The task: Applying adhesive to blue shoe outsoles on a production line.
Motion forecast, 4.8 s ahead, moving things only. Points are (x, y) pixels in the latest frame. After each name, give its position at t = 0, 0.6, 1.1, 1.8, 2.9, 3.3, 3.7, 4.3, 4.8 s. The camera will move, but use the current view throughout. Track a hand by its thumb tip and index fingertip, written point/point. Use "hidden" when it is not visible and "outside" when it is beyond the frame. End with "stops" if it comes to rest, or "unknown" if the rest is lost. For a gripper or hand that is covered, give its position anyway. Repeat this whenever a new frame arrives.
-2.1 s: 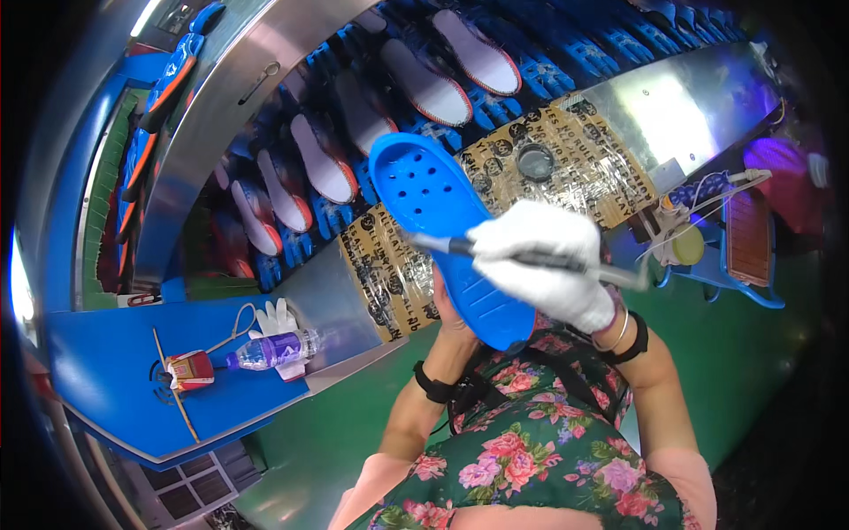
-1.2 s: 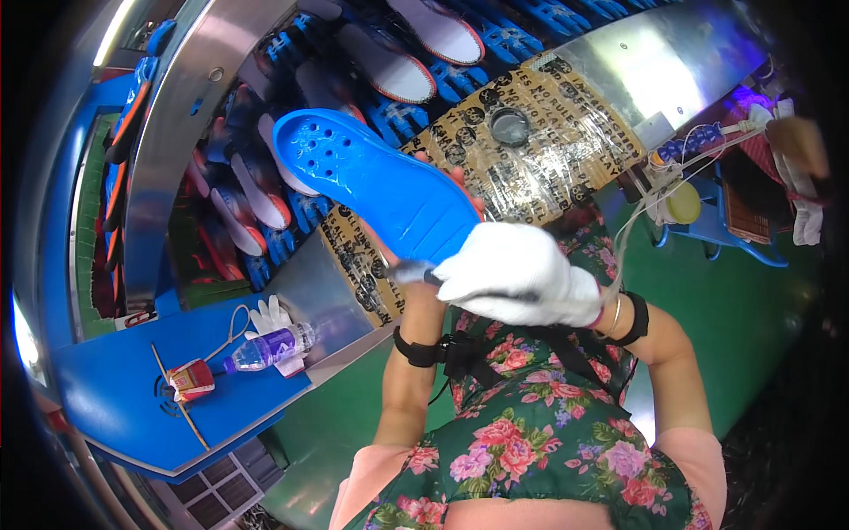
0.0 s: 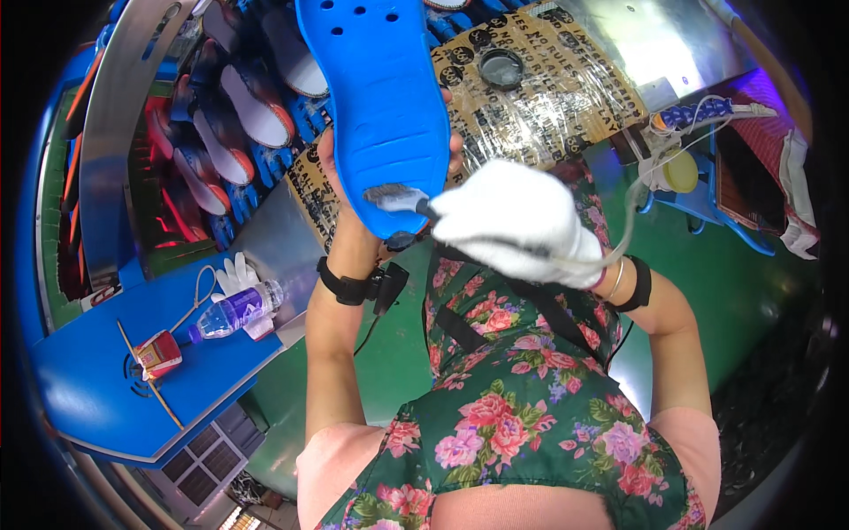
glue brush with feed tube: (464, 223) (467, 257) (469, 278) (470, 232) (466, 130) (489, 123) (533, 122) (571, 112) (533, 124)
blue shoe outsole: (378, 99) (427, 108) (425, 117) (409, 97) hidden hidden hidden hidden hidden
blue shoe outsole: hidden hidden hidden hidden hidden hidden hidden (315, 111) (462, 158)
left hand: (310, 134)/(430, 84) (346, 115)/(450, 110) (341, 122)/(442, 114) (339, 131)/(422, 106) (65, 118)/(115, 24) unknown
right hand: (459, 240)/(446, 233) (478, 285)/(453, 281) (479, 291)/(463, 285) (459, 246)/(454, 231) (472, 132)/(464, 117) (488, 124)/(479, 111) (528, 125)/(520, 110) (572, 126)/(562, 94) (515, 144)/(512, 114)

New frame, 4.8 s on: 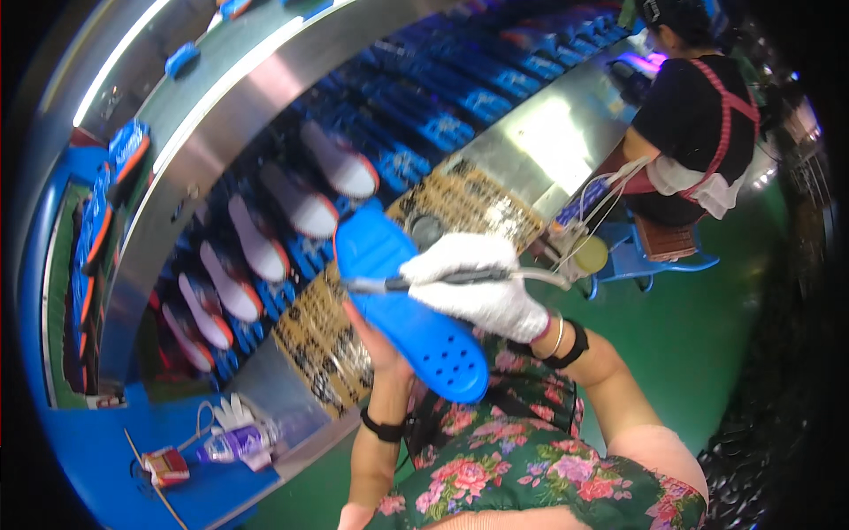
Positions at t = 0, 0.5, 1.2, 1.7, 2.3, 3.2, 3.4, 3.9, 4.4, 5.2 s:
glue brush with feed tube: (431, 280) (413, 274) (426, 286) (419, 319) (431, 303) (427, 323) (420, 350) (431, 348) (425, 368) (422, 307)
blue shoe outsole: (406, 307) (413, 307) (397, 303) (376, 294) (367, 286) (345, 285) (341, 287) (345, 286) (377, 286) (332, 292)
left hand: (340, 305)/(384, 266) (360, 311)/(395, 270) (334, 305)/(375, 267) (338, 287)/(357, 257) (317, 291)/(347, 262) (293, 308)/(361, 258) (287, 306)/(358, 264) (285, 288)/(359, 251) (314, 256)/(399, 250) (306, 287)/(332, 264)
right hand: (423, 295)/(417, 277) (409, 290)/(391, 275) (413, 301)/(402, 292) (414, 335)/(408, 332) (418, 320)/(411, 311) (427, 335)/(424, 324) (420, 358)/(411, 353) (428, 357)/(422, 350) (433, 383)/(416, 383) (425, 306)/(416, 297)

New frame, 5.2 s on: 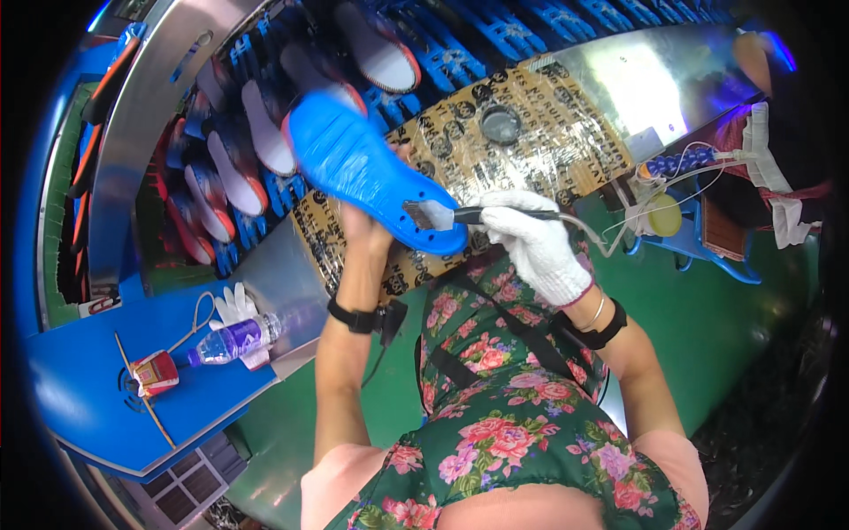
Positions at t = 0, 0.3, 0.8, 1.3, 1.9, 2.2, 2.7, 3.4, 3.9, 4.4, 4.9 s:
glue brush with feed tube: (484, 215) (473, 217) (464, 214) (430, 245) (451, 218) (453, 230) (448, 305) (446, 322) (461, 299) (459, 293) (454, 316)
blue shoe outsole: (371, 175) (370, 242) (417, 238) (427, 229) (391, 210) (377, 201) (369, 197) (374, 181) (399, 172) (435, 178) (432, 180)
left hand: (341, 164)/(378, 142) (315, 256)/(366, 219) (369, 266)/(456, 225) (400, 263)/(445, 224) (359, 239)/(414, 182) (338, 226)/(398, 167) (325, 219)/(411, 161) (319, 208)/(420, 160) (330, 193)/(438, 176) (356, 181)/(446, 177) (360, 173)/(442, 178)
right hand: (489, 215)/(480, 202) (479, 216)/(470, 203) (464, 227)/(460, 204) (436, 263)/(410, 252) (455, 236)/(442, 220) (450, 248)/(443, 229) (441, 316)/(428, 313) (451, 337)/(438, 334) (454, 314)/(451, 308) (469, 313)/(453, 308) (465, 332)/(449, 328)

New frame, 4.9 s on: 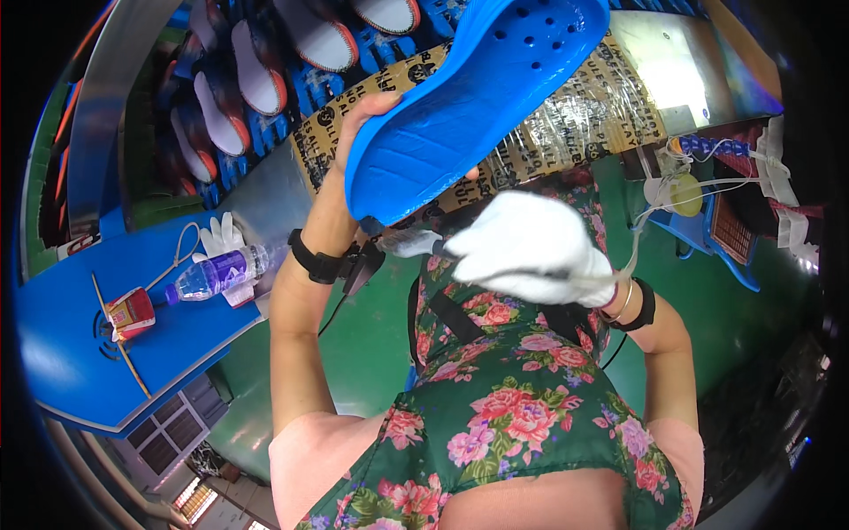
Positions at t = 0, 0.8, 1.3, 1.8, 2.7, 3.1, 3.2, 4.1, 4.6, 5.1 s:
glue brush with feed tube: (471, 258) (524, 113) (632, 88) (524, 113) (563, 114) (586, 112) (602, 107) (548, 72) (522, 107) (499, 175)
blue shoe outsole: (458, 106) (445, 105) (229, 76) hidden hidden hidden hidden hidden hidden hidden
blue shoe outsole: hidden hidden hidden hidden hidden hidden outside (488, 141) (465, 155) (451, 139)
left hand: (377, 88)/(469, 106) (381, 109)/(469, 106) (133, 262)/(284, 22) unknown
right hand: (480, 278)/(465, 271) (515, 127)/(514, 107) (641, 105)/(646, 83) (522, 120)/(517, 103) (560, 114)/(554, 100) (582, 112)/(578, 93) (600, 110)/(597, 89) (531, 83)/(532, 46) (510, 130)/(506, 104) (493, 189)/(488, 172)

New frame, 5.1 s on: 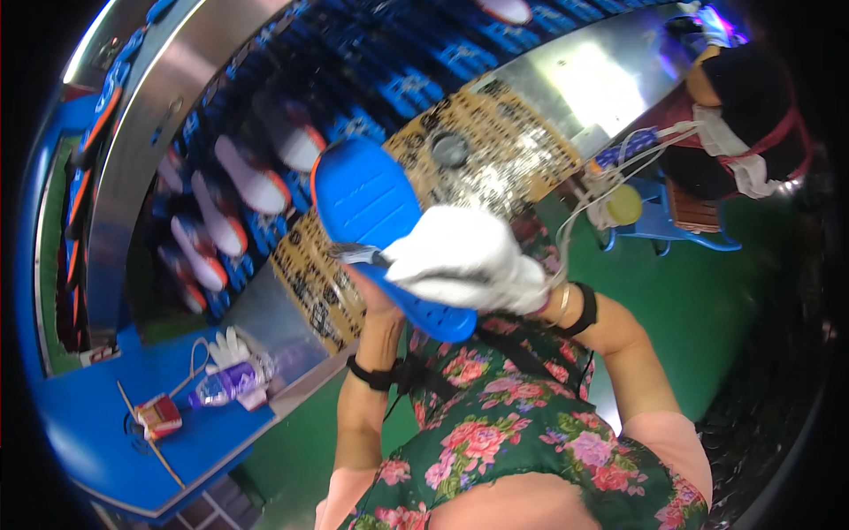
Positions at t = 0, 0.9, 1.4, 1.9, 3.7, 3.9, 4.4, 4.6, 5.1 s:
glue brush with feed tube: (414, 266) (420, 277) (445, 271) (444, 289) (421, 223) (428, 214) (423, 211) (399, 202) (393, 228)
blue shoe outsole: (387, 241) (353, 233) (345, 223) (359, 212) (399, 216) (378, 257) (393, 242) (396, 241) (381, 238)
left hand: (325, 253)/(367, 206) (298, 256)/(390, 221) (289, 247)/(364, 206) (290, 220)/(375, 184) (392, 213)/(435, 178) (343, 269)/(391, 216) (346, 274)/(417, 222) (357, 277)/(414, 228) (363, 268)/(401, 227)
right hand: (415, 277)/(404, 267) (425, 292)/(413, 287) (435, 284)/(433, 274) (443, 302)/(432, 294) (407, 224)/(401, 215) (411, 222)/(404, 211) (418, 222)/(414, 198) (401, 220)/(386, 199) (397, 241)/(385, 227)

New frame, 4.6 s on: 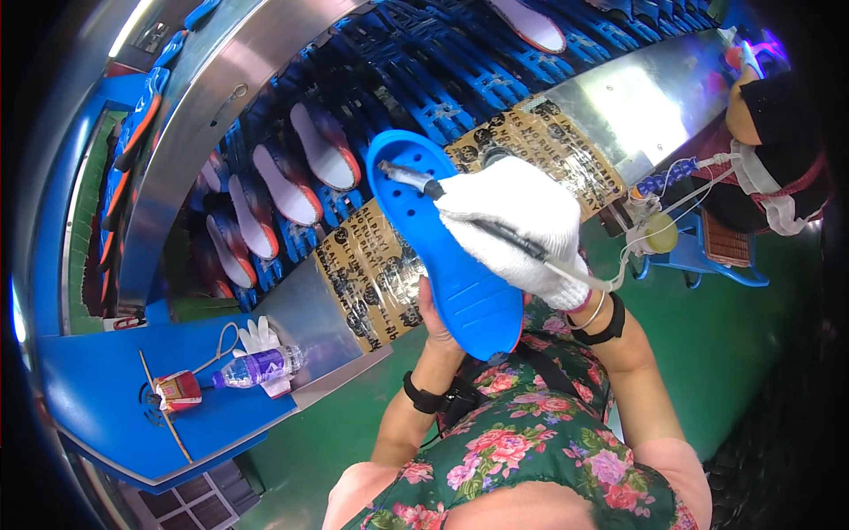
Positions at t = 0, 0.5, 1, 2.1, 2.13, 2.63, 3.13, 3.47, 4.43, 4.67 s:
glue brush with feed tube: (464, 209) (454, 233) (454, 261) (468, 288) (465, 299) (478, 318) (478, 322) (473, 339) (468, 302) (492, 200)
blue shoe outsole: (448, 246) (433, 242) (402, 223) (392, 210) (392, 207) (402, 204) (423, 209) (442, 213) (421, 201) (431, 230)
left hand: (406, 277)/(464, 237) (411, 270)/(451, 234) (370, 248)/(420, 197) (352, 240)/(427, 188) (353, 239)/(427, 188) (359, 235)/(438, 188) (358, 233)/(453, 203) (374, 215)/(456, 209) (365, 223)/(443, 211) (384, 239)/(459, 224)
right hand: (464, 227)/(454, 205) (456, 246)/(447, 232) (449, 270)/(443, 258) (467, 301)/(458, 293) (465, 311)/(457, 304) (470, 330)/(468, 318) (478, 336)/(475, 331) (480, 354)/(466, 350) (466, 314)/(459, 298) (484, 209)/(480, 196)

